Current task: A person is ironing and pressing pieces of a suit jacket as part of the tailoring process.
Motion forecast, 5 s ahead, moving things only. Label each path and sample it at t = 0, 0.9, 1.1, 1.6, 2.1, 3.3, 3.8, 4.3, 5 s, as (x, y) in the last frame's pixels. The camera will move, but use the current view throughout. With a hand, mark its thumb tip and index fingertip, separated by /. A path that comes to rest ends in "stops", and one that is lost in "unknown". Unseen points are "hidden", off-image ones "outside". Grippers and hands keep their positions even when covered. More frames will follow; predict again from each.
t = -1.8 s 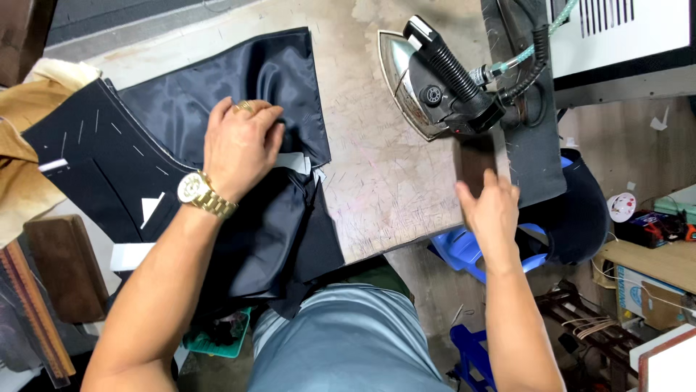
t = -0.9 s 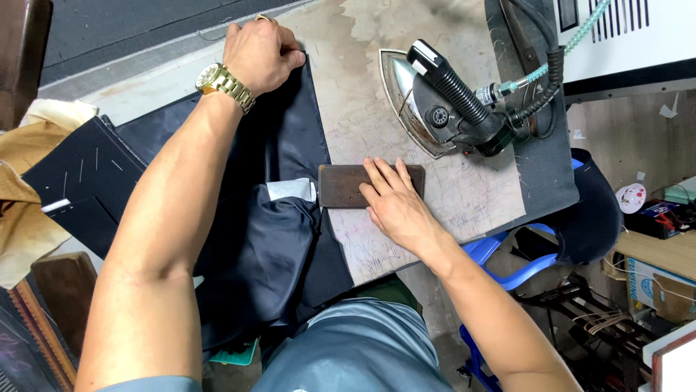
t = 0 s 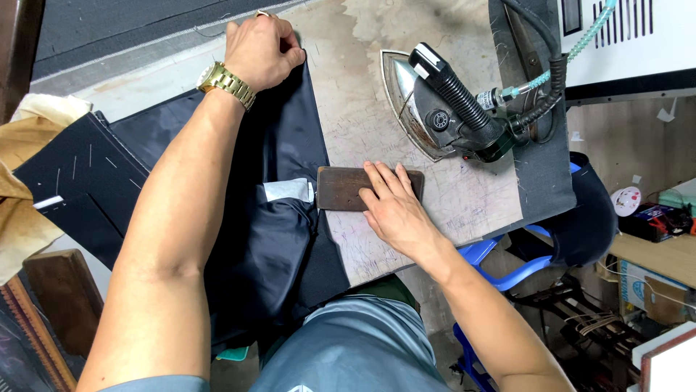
steam iron with black handle: (446, 107) (446, 107) (446, 107) (446, 107) (446, 107) (446, 107) (488, 77) (373, 200) (356, 195)
flat dark wooden block: (369, 189) (432, 191) (436, 191) (449, 205) (475, 219) stops
scorched tan pressing cloth: (26, 174) (26, 174) (26, 174) (7, 162) outside (349, 189) (350, 172) (330, 216) (350, 169)
navy lined suit jacket piece: (223, 201) (228, 198) (204, 217) (204, 217) (204, 217) (204, 217) (204, 217) (204, 217) (217, 198)
left hand: (299, 55)/(293, 58) (295, 52)/(291, 55) (267, 58)/(266, 48) outside outside (262, 127)/(241, 139) (255, 125)/(241, 135) (298, 173)/(299, 166) (301, 57)/(288, 61)
right hand: (369, 214)/(364, 195) (417, 213)/(429, 184) (422, 212)/(434, 187) (435, 222)/(446, 202) (401, 271)/(402, 263) (380, 81)/(386, 58) (465, 67)/(484, 77) (330, 188)/(362, 186) (325, 180)/(351, 193)

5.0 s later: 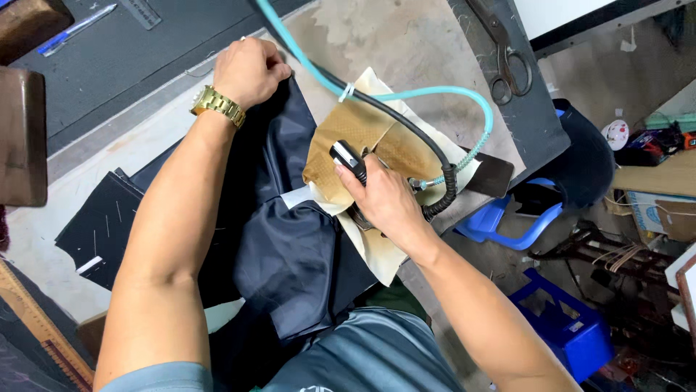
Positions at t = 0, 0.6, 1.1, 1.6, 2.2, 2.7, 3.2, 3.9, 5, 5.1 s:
steam iron with black handle: (370, 183) (362, 167) (358, 163) (354, 158) (340, 138) (344, 147) (328, 115) (323, 106) (349, 154) (345, 146)
long thick wooden block: (20, 137) (20, 137) (20, 137) (20, 137) (20, 137) (20, 137) (20, 137) (16, 126) (259, 41) (259, 44)
navy lined suit jacket piece: (239, 223) (238, 223) (236, 222) (233, 224) (234, 222) (234, 222) (235, 219) (225, 236) stops
left hand: (288, 72)/(276, 78) (282, 70)/(274, 77) (285, 69)/(277, 76) (282, 67)/(274, 70) (278, 67)/(274, 72) (279, 68)/(271, 69) (270, 55)/(264, 57) (54, 140)/outside (264, 51)/(288, 39) (263, 52)/(290, 37)
right hand: (341, 172)/(366, 181) (332, 152)/(357, 162) (326, 146)/(352, 155) (322, 142)/(350, 153) (309, 120)/(337, 134) (316, 131)/(342, 143) (297, 94)/(325, 111) (289, 73)/(318, 90) (318, 140)/(348, 147) (317, 135)/(348, 144)

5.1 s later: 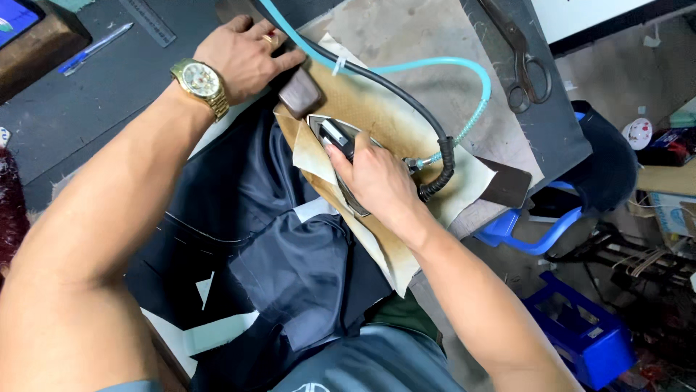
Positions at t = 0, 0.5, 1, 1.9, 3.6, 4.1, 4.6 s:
steam iron with black handle: (359, 161) (356, 160) (350, 168) (463, 192) (456, 38) stops
flat dark wooden block: (505, 185) (505, 185) (454, 170) (343, 137) (337, 153) (340, 153) (419, 178)
left hand: (277, 68)/(303, 53) (475, 271)/(467, 274) (505, 259)/(508, 264) (361, 135)/(320, 123) (364, 164)/(330, 148) (368, 166)/(335, 146) (380, 141)/(365, 125)
right hand: (331, 153)/(362, 160) (336, 147)/(355, 152) (335, 159)/(351, 157) (457, 198)/(461, 186) unknown

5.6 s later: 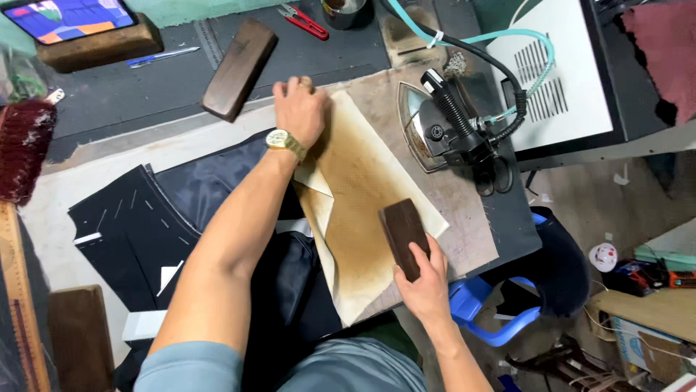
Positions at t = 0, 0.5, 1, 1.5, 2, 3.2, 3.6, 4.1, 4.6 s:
flat dark wooden block: (408, 240) (425, 240) (429, 237) (399, 222) (359, 183) (302, 132) stops
long thick wooden block: (239, 69) (239, 69) (239, 69) (239, 69) (243, 59) (299, 108) stops
scorched tan pressing cloth: (359, 207) (297, 198) (215, 187) (103, 172) stops
right hand: (394, 270)/(409, 245) (417, 267)/(426, 247) (418, 257)/(432, 240) (392, 239)/(403, 224) (355, 202)/(357, 184) (310, 159)/(305, 137) (332, 210)/(328, 206) (333, 223)/(331, 218) (322, 218)/(329, 212)

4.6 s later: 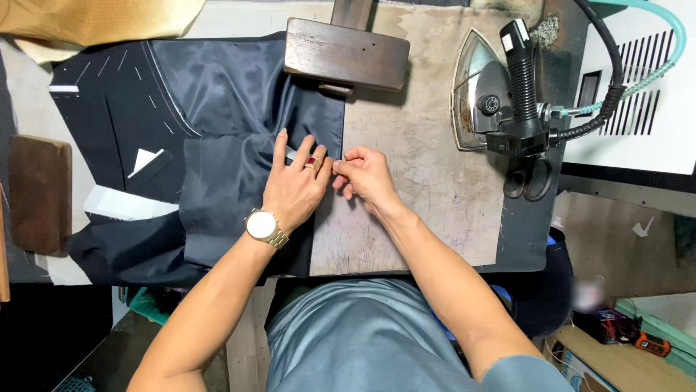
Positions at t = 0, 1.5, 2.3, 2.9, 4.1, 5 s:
steam iron with black handle: (505, 96) (505, 96) (505, 96) (505, 96) (402, 172) (387, 190)
flat dark wooden block: (346, 56) (346, 56) (346, 56) (346, 56) (346, 56) (360, 53)
left hand: (324, 168)/(329, 157) (329, 178)/(334, 164) (327, 175)/(329, 163) (325, 184)/(331, 164) (325, 184)/(332, 163) (322, 75)/(351, 30)
right hand: (335, 162)/(344, 159) (349, 181)/(348, 180) (335, 164)/(343, 160) (341, 189)/(335, 177) (391, 153)/(408, 152) (362, 193)/(394, 188)

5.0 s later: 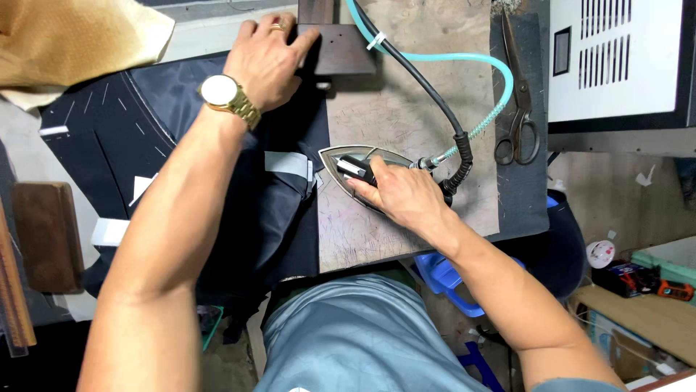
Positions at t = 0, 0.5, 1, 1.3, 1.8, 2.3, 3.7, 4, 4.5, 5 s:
steam iron with black handle: (375, 177) (381, 185) (429, 210) (474, 165) (470, 88) (470, 87) (358, 134) (356, 133) (362, 149) (375, 160)
flat dark wooden block: (326, 50) (360, 117) (362, 141) (372, 161) (413, 214) (413, 214) (413, 214) (413, 214) (413, 214) (397, 239)
left hand: (294, 78)/(314, 29) (335, 147)/(340, 114) (341, 177)/(341, 154) (353, 197)/(353, 170) (334, 184)/(337, 172) (320, 178)/(322, 162) (328, 183)/(324, 166) (328, 182)/(325, 167) (336, 265)/(322, 283) (394, 257)/(395, 230)
right hand: (351, 185)/(382, 174) (355, 189)/(380, 186) (411, 221)/(436, 214) (464, 145)/(480, 153) (469, 49)/(480, 74) (465, 53)/(490, 37) (333, 141)/(361, 128) (332, 143)/(360, 128) (344, 169)/(371, 145) (361, 183)/(381, 160)

